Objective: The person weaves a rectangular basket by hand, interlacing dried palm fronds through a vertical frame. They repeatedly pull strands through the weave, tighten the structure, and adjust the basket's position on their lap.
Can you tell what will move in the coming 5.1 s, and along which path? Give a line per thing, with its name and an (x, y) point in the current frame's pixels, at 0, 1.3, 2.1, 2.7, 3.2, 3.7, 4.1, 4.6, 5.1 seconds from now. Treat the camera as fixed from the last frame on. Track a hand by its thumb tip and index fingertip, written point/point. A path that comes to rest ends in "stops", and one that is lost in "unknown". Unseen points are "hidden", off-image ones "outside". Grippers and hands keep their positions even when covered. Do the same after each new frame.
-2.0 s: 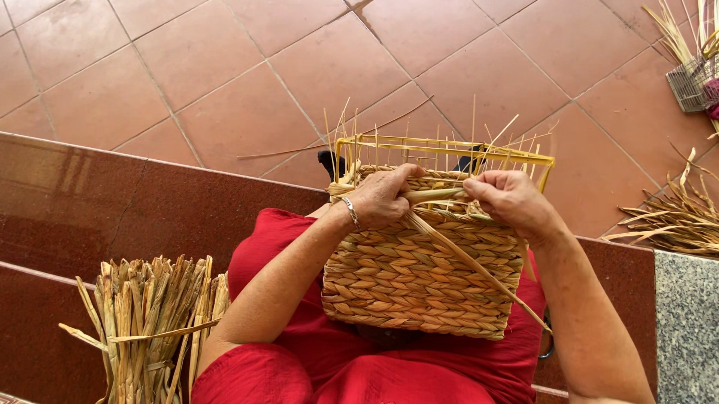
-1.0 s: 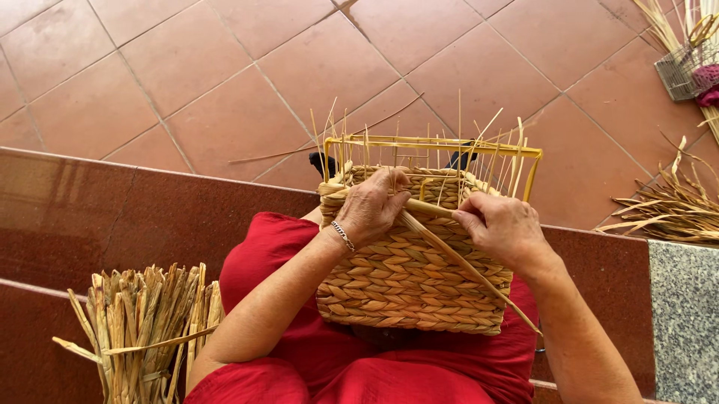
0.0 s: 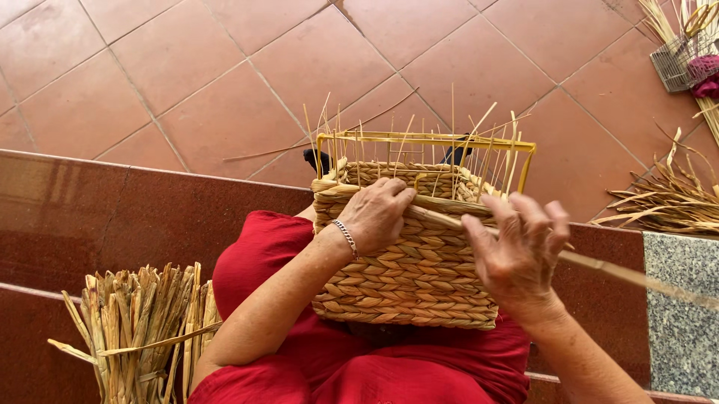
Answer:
long tan dried strand: (562, 256) (356, 124) (376, 193) (394, 171) (421, 187) (443, 203) (509, 247) (524, 283) (477, 231)
left hand: (396, 211)/(408, 195) (405, 214)/(403, 205) (400, 187)/(396, 171) (414, 192)/(413, 172) (411, 182)/(401, 183) (410, 192)/(407, 193) (411, 185)/(409, 183) (415, 188)/(410, 197) (420, 197)/(434, 180)
right hand: (466, 225)/(468, 221) (420, 190)/(414, 185) (449, 194)/(457, 192) (445, 195)/(445, 195) (454, 197)/(449, 203) (455, 214)/(446, 210) (555, 239)/(532, 258) (600, 246)/(590, 246) (467, 233)/(476, 212)

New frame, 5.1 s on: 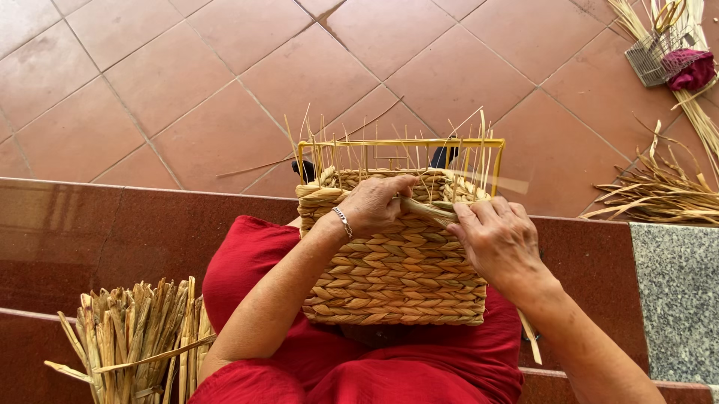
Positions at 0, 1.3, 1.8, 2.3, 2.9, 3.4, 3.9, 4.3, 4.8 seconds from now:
long tan dried strand: (461, 227) (487, 288) (501, 298) (501, 282) (453, 188) (443, 190) (517, 238) (450, 191) (454, 208)
left hand: (405, 197)/(417, 180) (412, 189)/(415, 178) (404, 190)/(401, 191) (407, 194)/(402, 194) (427, 210)/(419, 207) (428, 211)/(432, 200) (425, 211)/(434, 175) (417, 198)/(417, 188) (421, 183)/(416, 157)
right hand: (450, 229)/(458, 208) (452, 192)/(463, 194) (424, 204)/(444, 206) (450, 234)/(461, 224) (466, 184)/(470, 183) (465, 183)/(458, 181) (464, 176)/(455, 190) (455, 197)/(467, 188) (453, 218)/(468, 201)

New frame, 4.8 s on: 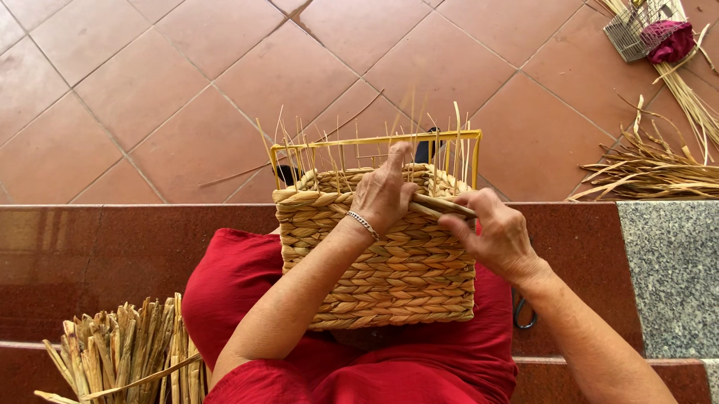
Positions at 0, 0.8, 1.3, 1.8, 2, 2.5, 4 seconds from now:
woven basket with yellow wire frame: (376, 238) (374, 241) (372, 240) (374, 238) (373, 239) (379, 241) (390, 225)
long tan dried strand: (444, 206) (499, 251) (502, 261) (504, 260) (511, 248) (518, 256) (486, 221)
left hand: (410, 183)/(404, 156) (434, 221)/(427, 207) (435, 208)/(429, 199) (427, 203)/(421, 197) (428, 192)/(421, 187) (287, 197)/(261, 176) (217, 368)/(206, 369)
right hand: (443, 217)/(458, 198) (457, 185)/(467, 185) (476, 174)/(468, 195) (440, 193)/(470, 193) (441, 193)/(475, 198) (462, 197)/(478, 205) (487, 213)/(498, 209)

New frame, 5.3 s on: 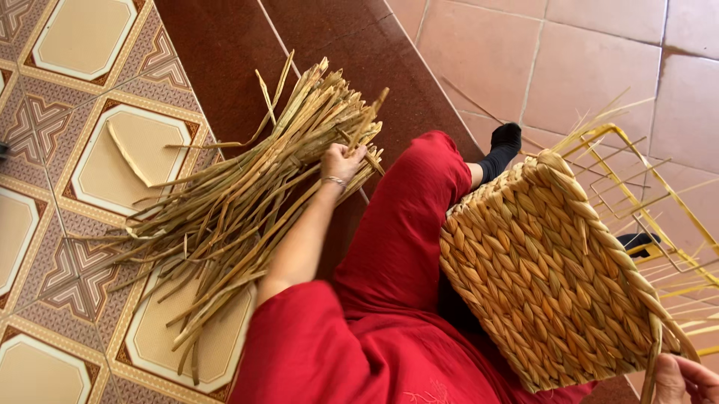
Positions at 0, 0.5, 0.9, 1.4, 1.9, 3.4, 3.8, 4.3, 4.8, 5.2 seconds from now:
woven basket with yellow wire frame: (567, 260) (587, 265) (587, 265) (587, 265) (587, 265) (587, 265) (587, 265) (587, 265) (587, 265) (596, 281)
pale dried strand with hooked tip: (348, 157) (362, 112) (539, 223) (675, 358) outside outside stops
brown dried strand: hidden hidden hidden hidden hidden (333, 158) (594, 388) (652, 366) (699, 375) outside
long tan dried strand: (652, 361) (651, 367) (650, 375) (650, 375) (650, 375) (650, 375) (650, 375) (650, 375) (650, 375) outside
left hand: (366, 147)/(350, 154) (375, 124)/(377, 108) (549, 243)/(570, 205) (600, 319)/(645, 306) (501, 214)/(512, 208) (326, 158)/(324, 162) (473, 236)/(477, 243) (616, 353)/(616, 355) (654, 302)/(666, 292) (676, 318)/(685, 315)
right hand: (663, 364)/(669, 368) (627, 323)/(643, 311) (540, 269)/(531, 252) outside outside outside (645, 379)/(640, 360) (690, 379)/(690, 354) unknown

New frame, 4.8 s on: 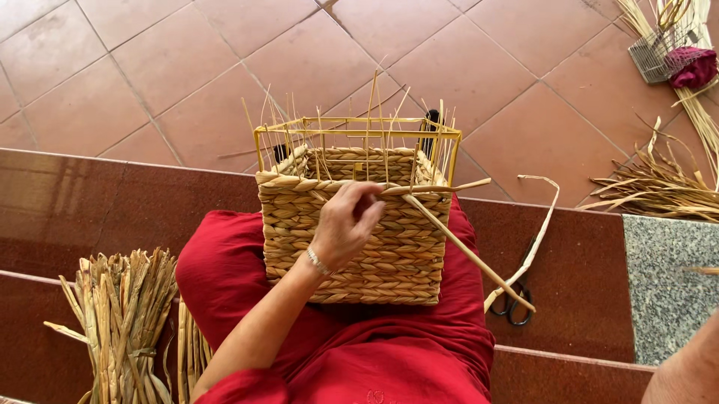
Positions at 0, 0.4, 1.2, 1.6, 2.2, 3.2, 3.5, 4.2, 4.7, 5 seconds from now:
brown dried strand: (441, 216) (459, 196) (437, 201) (462, 219) (452, 232) (457, 217) (492, 189) (468, 125) (450, 135) (452, 162)
long tan dried strand: (467, 251) (466, 262) (465, 267) (510, 190) hidden hidden hidden hidden hidden hidden
left hand: (381, 203)/(380, 190) (408, 193)/(405, 189) (409, 182)/(408, 160) (422, 193)/(434, 183) (425, 195)/(423, 188) (428, 188)/(436, 166) (440, 204)/(442, 186) (434, 171)/(427, 163) (432, 190)/(430, 188) (419, 184)/(428, 171)

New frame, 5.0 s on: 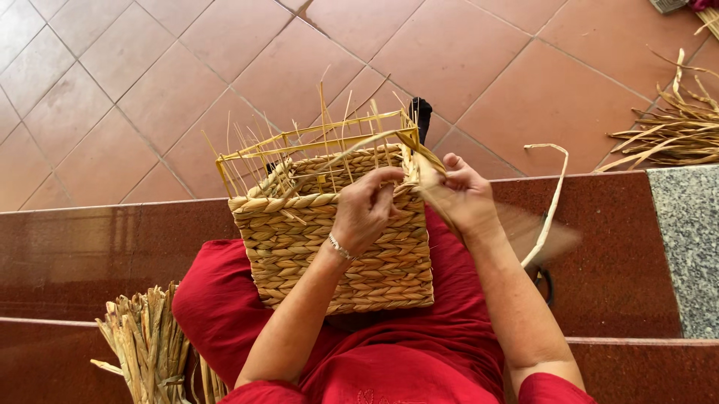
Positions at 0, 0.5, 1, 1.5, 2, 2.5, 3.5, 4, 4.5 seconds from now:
woven basket with yellow wire frame: (333, 219) (333, 218) (331, 217) (336, 222) (324, 226) (335, 219) (301, 255) (304, 242) (302, 247)
brown dried strand: (425, 155) (453, 176) (462, 165) (491, 196) (449, 193) (351, 211) (311, 266) (328, 261) (297, 258)
left hand: (389, 183)/(396, 169) (355, 213)/(361, 203) (402, 182)/(412, 175) (429, 181)/(418, 183) (412, 177)/(403, 185) (257, 200)/(262, 206) (237, 227)/(229, 212) (262, 235)/(258, 229) (242, 229)/(238, 226)
right hand: (448, 164)/(446, 155) (494, 158)/(483, 160) (461, 172)/(449, 166) (448, 188)/(442, 191) (500, 192)/(494, 199) (469, 153)/(472, 139) (270, 227)/(269, 213) (263, 193)/(271, 190) (262, 208)/(284, 203)

